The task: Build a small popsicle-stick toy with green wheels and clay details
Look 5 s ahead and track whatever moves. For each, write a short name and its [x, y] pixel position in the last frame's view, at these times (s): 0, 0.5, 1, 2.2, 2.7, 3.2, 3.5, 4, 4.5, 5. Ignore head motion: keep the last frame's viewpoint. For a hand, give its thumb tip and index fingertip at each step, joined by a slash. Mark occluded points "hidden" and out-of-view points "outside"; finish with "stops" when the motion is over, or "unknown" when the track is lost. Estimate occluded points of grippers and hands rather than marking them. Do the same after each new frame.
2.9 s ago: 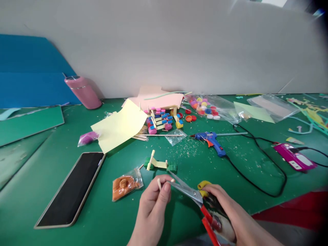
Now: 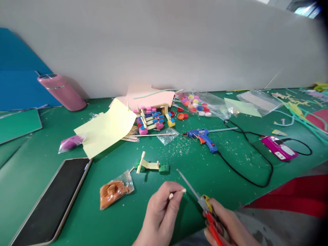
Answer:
scissors with red and yellow handles: hidden [211, 196] [202, 206] [203, 210] [205, 191] [206, 178] [206, 170] [203, 167] stops
longer thin wooden stick: [179, 192] [169, 190] [160, 188] [165, 192] [189, 193] [181, 196] [143, 200] [130, 206] stops
short wooden stick: [171, 196] [163, 186] hidden [159, 184] [159, 184] [159, 184] [159, 184] [159, 184] [159, 184] hidden
left hand: [179, 192]/[185, 196] [162, 187]/[163, 184] [161, 186]/[168, 187] [170, 196]/[178, 200] [186, 191]/[194, 203] [182, 194]/[190, 204] [148, 200]/[152, 197] [138, 206]/[142, 196] [130, 170]/[129, 175] [123, 162]/[123, 168]

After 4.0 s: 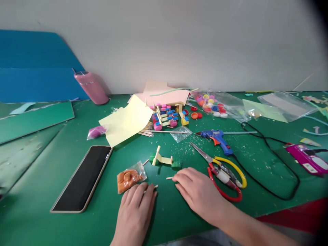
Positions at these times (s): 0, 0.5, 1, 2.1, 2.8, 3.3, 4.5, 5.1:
short wooden stick: [171, 178] [171, 178] hidden [170, 172] [182, 168] [178, 175] [178, 172] [175, 167]
short wooden stick: [146, 163] hidden hidden [160, 180] [175, 176] [176, 176] [176, 175] [174, 168]
left hand: [152, 194]/[155, 186] [145, 160]/[144, 165] [141, 153]/[140, 158] [159, 180]/[160, 187] [177, 171]/[176, 177] [179, 174]/[177, 178] [179, 176]/[174, 180] [178, 169]/[178, 174]
right hand: [181, 182]/[175, 183] [180, 183]/[173, 185] [177, 184]/[173, 185] [173, 171]/[173, 175] [180, 166]/[180, 167] [177, 171]/[178, 172] [176, 175]/[178, 177] [179, 164]/[180, 169]

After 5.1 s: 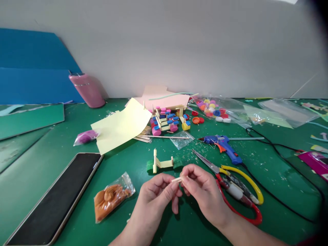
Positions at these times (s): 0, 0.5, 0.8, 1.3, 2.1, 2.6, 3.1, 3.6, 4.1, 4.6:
short wooden stick: [177, 180] [176, 178] [176, 177] [172, 178] [181, 196] [180, 182] [178, 182] [178, 181] [179, 187] [179, 183]
short wooden stick: [176, 181] [174, 180] [174, 179] [171, 179] [180, 198] [178, 182] [176, 181] [177, 181] [177, 189] [178, 183]
left hand: [181, 182]/[181, 189] [179, 186]/[175, 200] [180, 185]/[179, 185] [176, 180]/[179, 192] [181, 191]/[183, 201] [180, 187]/[184, 197] [179, 186]/[182, 194] [180, 185]/[183, 198] [180, 185]/[183, 200] [182, 186]/[186, 199]
right hand: [182, 176]/[184, 182] [176, 192]/[178, 195] [177, 181]/[180, 188] [173, 183]/[174, 193] [180, 188]/[176, 194] [178, 188]/[174, 179] [177, 187]/[175, 184] [177, 185]/[176, 187] [175, 181]/[181, 189] [177, 177]/[181, 186]

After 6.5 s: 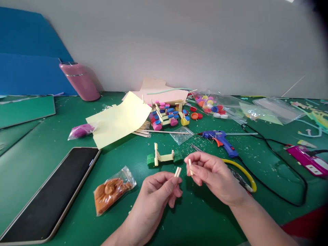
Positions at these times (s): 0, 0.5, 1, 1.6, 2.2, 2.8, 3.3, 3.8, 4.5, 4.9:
short wooden stick: [179, 173] [180, 172] [180, 172] [181, 173] [180, 173] [181, 175] [182, 178] [190, 170] [188, 175] [183, 179]
short wooden stick: [177, 172] [177, 171] [178, 171] [179, 172] [178, 173] [178, 175] [180, 177] [180, 178] hidden hidden
short wooden stick: [191, 167] [183, 174] [183, 172] [183, 174] [183, 175] [183, 176] [184, 179] [192, 170] [190, 174] [184, 177]
left hand: [181, 177]/[184, 185] [178, 177]/[182, 185] [181, 177]/[183, 185] [181, 177]/[185, 186] [181, 177]/[184, 187] [182, 180]/[185, 189] [182, 181]/[188, 192] [183, 184]/[185, 196] [182, 184]/[185, 185] [189, 186]/[187, 193]
right hand: [189, 166]/[185, 163] [183, 172]/[185, 178] [182, 171]/[184, 176] [181, 170]/[185, 177] [182, 171]/[185, 177] [181, 173]/[184, 178] [179, 175]/[183, 179] [189, 167]/[191, 172] [187, 171]/[189, 176] [181, 179]/[186, 182]

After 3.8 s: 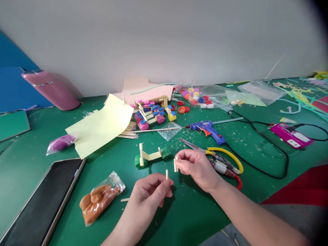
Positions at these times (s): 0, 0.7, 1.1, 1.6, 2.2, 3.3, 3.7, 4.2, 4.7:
short wooden stick: [175, 165] [173, 170] [168, 175] [166, 175] [168, 178] [161, 173] [161, 172] [165, 173] [166, 174]
short wooden stick: [177, 165] [175, 170] [170, 174] [167, 175] [171, 181] [165, 172] [173, 166] [167, 171] [168, 176]
left hand: [170, 180]/[173, 191] [169, 180]/[172, 180] [174, 181]/[175, 188] [175, 183]/[175, 193] [172, 178]/[177, 192] [167, 177]/[170, 186] [167, 175]/[172, 184] [170, 177]/[174, 187] [170, 177]/[174, 187]
right hand: [174, 163]/[176, 167] [172, 167]/[175, 171] [166, 176]/[171, 178] [165, 177]/[170, 182] [165, 173]/[172, 180] [172, 175]/[157, 177] [171, 164]/[167, 170] [166, 174]/[163, 177] [166, 173]/[162, 175]

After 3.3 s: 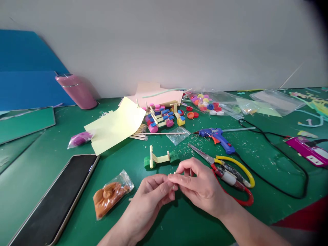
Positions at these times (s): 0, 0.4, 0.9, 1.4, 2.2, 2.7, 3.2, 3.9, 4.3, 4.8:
short wooden stick: [171, 176] [170, 176] [174, 177] [176, 177] [177, 184] [175, 179] hidden hidden [168, 171] [170, 172]
short wooden stick: [174, 176] [183, 170] [177, 175] [177, 180] [178, 185] [176, 179] hidden hidden [169, 171] [171, 172]
left hand: [176, 181]/[178, 190] [176, 179]/[180, 188] [179, 182]/[182, 191] [179, 182]/[183, 192] [178, 181]/[184, 191] [181, 183]/[183, 190] [181, 185]/[184, 187] [179, 184]/[184, 190] [171, 175]/[174, 176] [172, 174]/[173, 175]
right hand: [181, 180]/[167, 179] [180, 168]/[176, 174] [175, 178]/[172, 180] [176, 176]/[171, 178] [174, 175]/[175, 183] [174, 175]/[176, 182] [175, 180]/[176, 185] [176, 181]/[172, 183] [177, 181]/[172, 166] [172, 181]/[169, 165]

